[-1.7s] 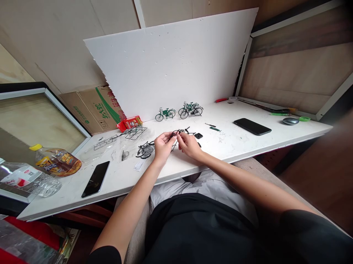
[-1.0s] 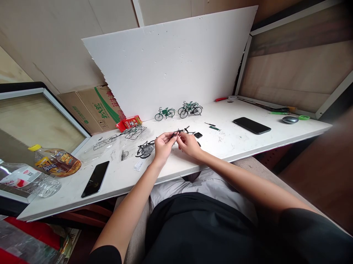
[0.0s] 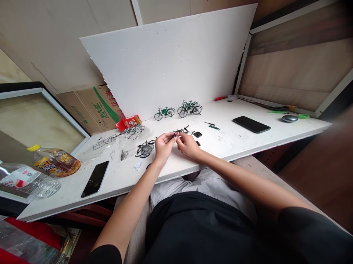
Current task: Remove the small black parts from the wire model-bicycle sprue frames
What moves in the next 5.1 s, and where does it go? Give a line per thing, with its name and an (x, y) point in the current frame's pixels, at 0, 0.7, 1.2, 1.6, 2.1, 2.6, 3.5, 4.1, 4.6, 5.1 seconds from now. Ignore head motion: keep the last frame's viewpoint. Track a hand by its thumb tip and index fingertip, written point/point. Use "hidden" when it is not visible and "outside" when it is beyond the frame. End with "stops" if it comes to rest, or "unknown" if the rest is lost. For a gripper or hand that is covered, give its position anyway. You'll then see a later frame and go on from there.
black rectangular sprue frame: (174, 136) (174, 136) (173, 135) (172, 135) (172, 135) (172, 137) (169, 135) (156, 134) (167, 138) (173, 134)
left hand: (178, 137)/(175, 134) (178, 137)/(176, 133) (176, 135)/(174, 132) (176, 134)/(173, 132) (177, 135)/(174, 133) (178, 136)/(176, 132) (171, 132)/(168, 129) (158, 126)/(154, 124) (168, 128)/(163, 125) (171, 128)/(169, 126)
right hand: (176, 138)/(177, 142) (175, 137)/(177, 142) (175, 135)/(177, 144) (175, 133)/(177, 135) (176, 133)/(177, 135) (177, 134)/(178, 136) (176, 135)/(175, 134) (181, 138)/(181, 136) (172, 132)/(172, 135) (177, 126)/(179, 118)

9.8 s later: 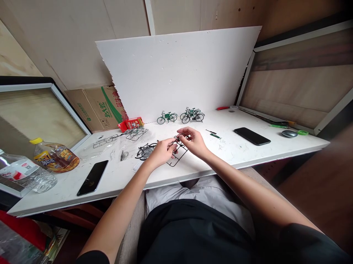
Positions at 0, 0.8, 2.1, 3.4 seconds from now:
right hand: (179, 135)/(178, 132) (179, 134)/(181, 132) (178, 136)/(178, 137) (177, 135)/(180, 140)

